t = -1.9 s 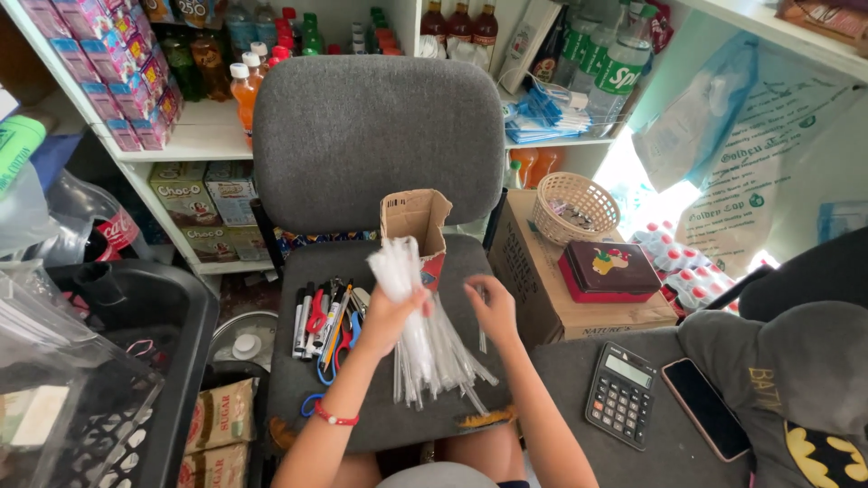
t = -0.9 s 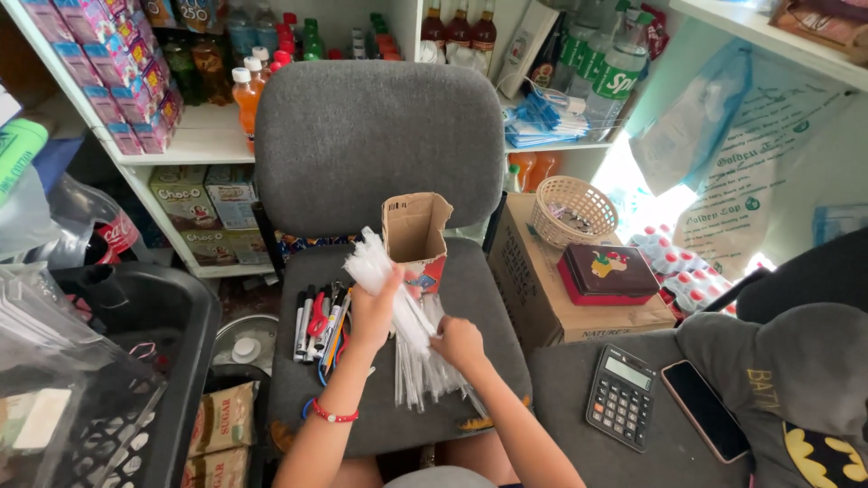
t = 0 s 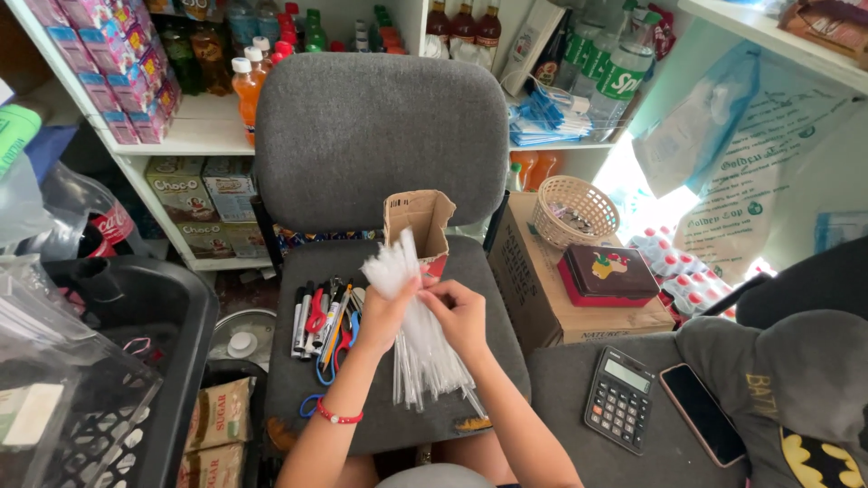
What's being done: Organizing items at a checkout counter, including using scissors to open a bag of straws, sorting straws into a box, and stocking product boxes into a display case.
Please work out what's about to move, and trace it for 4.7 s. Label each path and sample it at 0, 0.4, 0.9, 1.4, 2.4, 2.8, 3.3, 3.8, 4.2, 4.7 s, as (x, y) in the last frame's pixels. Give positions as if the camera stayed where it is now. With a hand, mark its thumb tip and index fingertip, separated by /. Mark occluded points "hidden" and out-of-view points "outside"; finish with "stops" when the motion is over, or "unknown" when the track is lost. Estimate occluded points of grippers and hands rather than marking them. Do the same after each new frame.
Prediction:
large bundle of clear straws: (404, 296) (364, 293) (394, 300) (372, 286) (402, 286) (377, 289) (382, 292) (385, 292) (387, 277) (378, 283)
left hand: (430, 275)/(426, 272) (374, 268)/(378, 269) (413, 282)/(411, 286) (381, 266)/(385, 273) (425, 273)/(406, 260) (384, 270)/(385, 265) (389, 271)/(391, 275) (403, 275)/(400, 269) (403, 256)/(402, 260) (389, 261)/(389, 264)
right hand: (418, 292)/(424, 291) (423, 340)/(434, 336) (453, 294)/(453, 300) (424, 320)/(434, 318) (423, 302)/(416, 288) (420, 343)/(433, 338) (423, 333)/(435, 332) (461, 309)/(461, 317) (431, 299)/(436, 298) (434, 332)/(439, 337)

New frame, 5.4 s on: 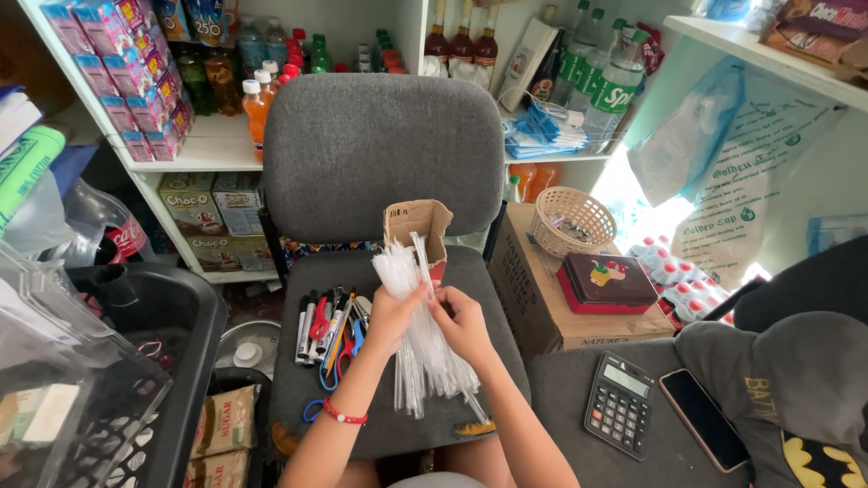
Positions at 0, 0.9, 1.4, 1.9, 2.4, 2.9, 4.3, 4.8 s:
large bundle of clear straws: (410, 298) (392, 298) (384, 302) (400, 314) (400, 314) (364, 375) (404, 417) (414, 433)
left hand: (436, 284)/(426, 276) (409, 277)/(406, 274) (399, 282)/(400, 293) (422, 296)/(420, 296) (429, 313)/(419, 304) (389, 381)/(381, 371) (417, 378)/(403, 353) (434, 411)/(414, 389)
right hand: (430, 301)/(432, 308) (445, 334)/(448, 329) (458, 348)/(466, 353) (459, 336)/(456, 340) (378, 378)/(382, 330) (413, 380)/(373, 319) (397, 468)/(399, 458) (411, 486)/(417, 468)

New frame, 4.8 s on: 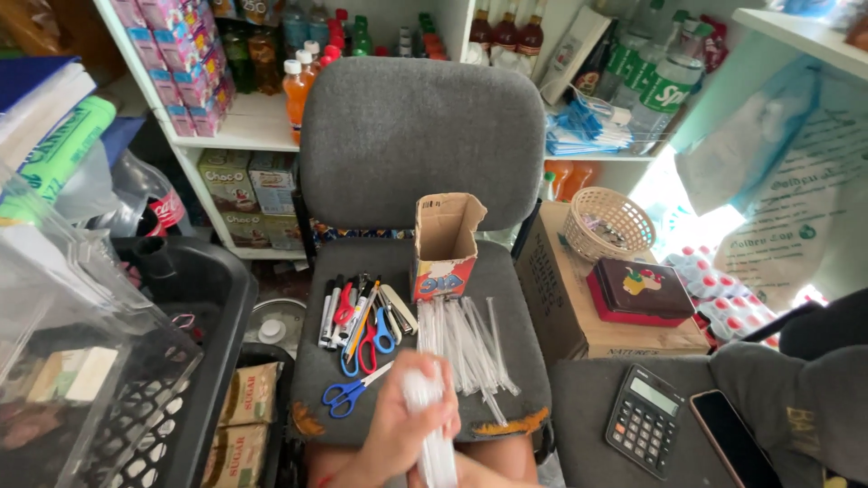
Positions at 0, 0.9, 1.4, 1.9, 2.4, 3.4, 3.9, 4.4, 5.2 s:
large bundle of clear straws: (429, 423) (411, 323) (387, 345) (381, 346) (382, 350) (414, 382) (400, 340) (388, 303) (393, 306)
small bunch of clear straws: hidden hidden hidden (502, 322) (491, 317) (491, 323) (503, 303) (491, 318) (494, 320)
left hand: (451, 404)/(433, 380) (422, 346)/(431, 282) (411, 328)/(416, 315) (401, 322)/(405, 315) (403, 329)/(408, 324) (436, 361)/(438, 355) (416, 315)/(416, 313) (394, 279)/(399, 261) (399, 281)/(404, 264)
right hand: (422, 475)/(428, 457) (405, 391)/(423, 385) (436, 409)/(415, 357) (498, 328)/(507, 328) (486, 315)/(488, 324) (478, 329)/(496, 326) (495, 293)/(493, 299) (481, 319)/(486, 324) (478, 326)/(492, 329)

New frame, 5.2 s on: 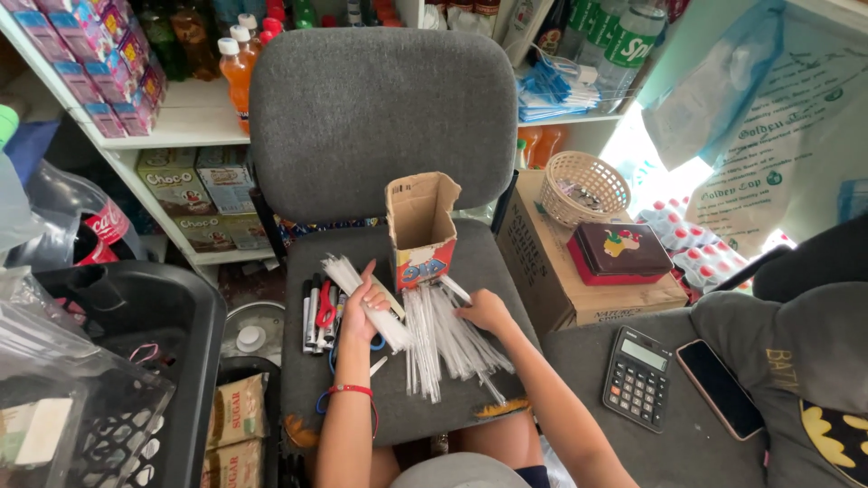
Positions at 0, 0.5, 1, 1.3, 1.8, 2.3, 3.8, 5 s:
small bunch of clear straws: (472, 302) (494, 296) (481, 300) (502, 278) (474, 293) (474, 299) (457, 303) (456, 300)
left hand: (369, 276)/(372, 257) (368, 275)/(373, 265) (370, 274)/(367, 284) stops
right hand: (456, 311)/(471, 312) (477, 284)/(481, 293) (471, 304)/(480, 307) (489, 270)/(487, 269) (458, 305)/(470, 305) (464, 306)/(471, 305) (436, 304)/(447, 311) (442, 308)/(448, 312)

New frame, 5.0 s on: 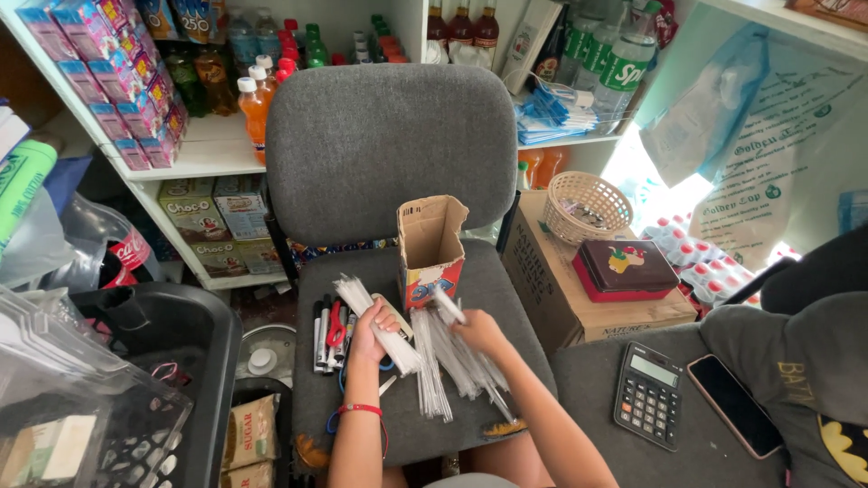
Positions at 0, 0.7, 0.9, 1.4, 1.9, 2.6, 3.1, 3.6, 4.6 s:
small bunch of clear straws: (464, 321) (488, 330) (482, 331) (497, 332) (500, 328) (485, 321) (514, 310) (492, 333) (476, 308)
right hand: (450, 329)/(457, 333) (474, 342)/(486, 341) (472, 341)/(480, 341) (477, 337)/(484, 339) (481, 329)/(486, 328) (472, 334)/(482, 333) (500, 304)/(499, 298) (483, 344)/(491, 343) (461, 314)/(474, 313)

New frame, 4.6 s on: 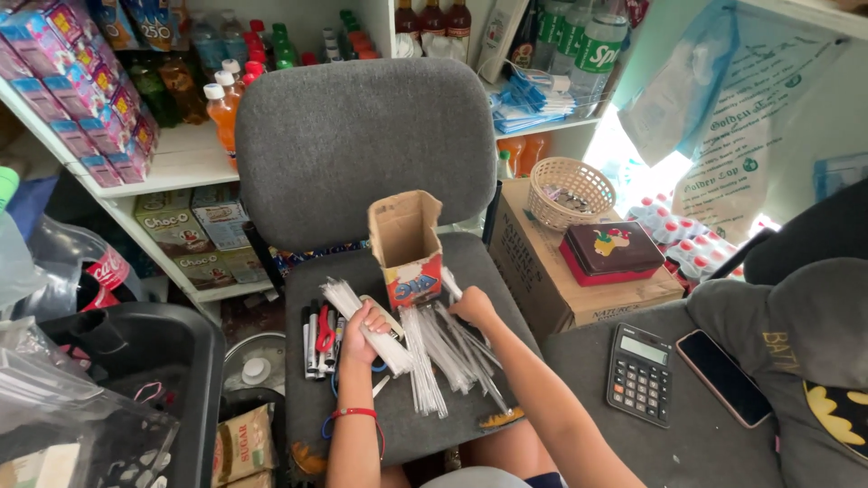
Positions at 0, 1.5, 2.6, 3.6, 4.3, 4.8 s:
small bunch of clear straws: (464, 302) (473, 316) (464, 318) (470, 328) (495, 325) (470, 332)
right hand: (449, 309)/(462, 307) (463, 332)/(476, 322) (459, 333)/(466, 328) (460, 341)/(473, 339) (477, 326)/(479, 322) (463, 344)/(473, 346)

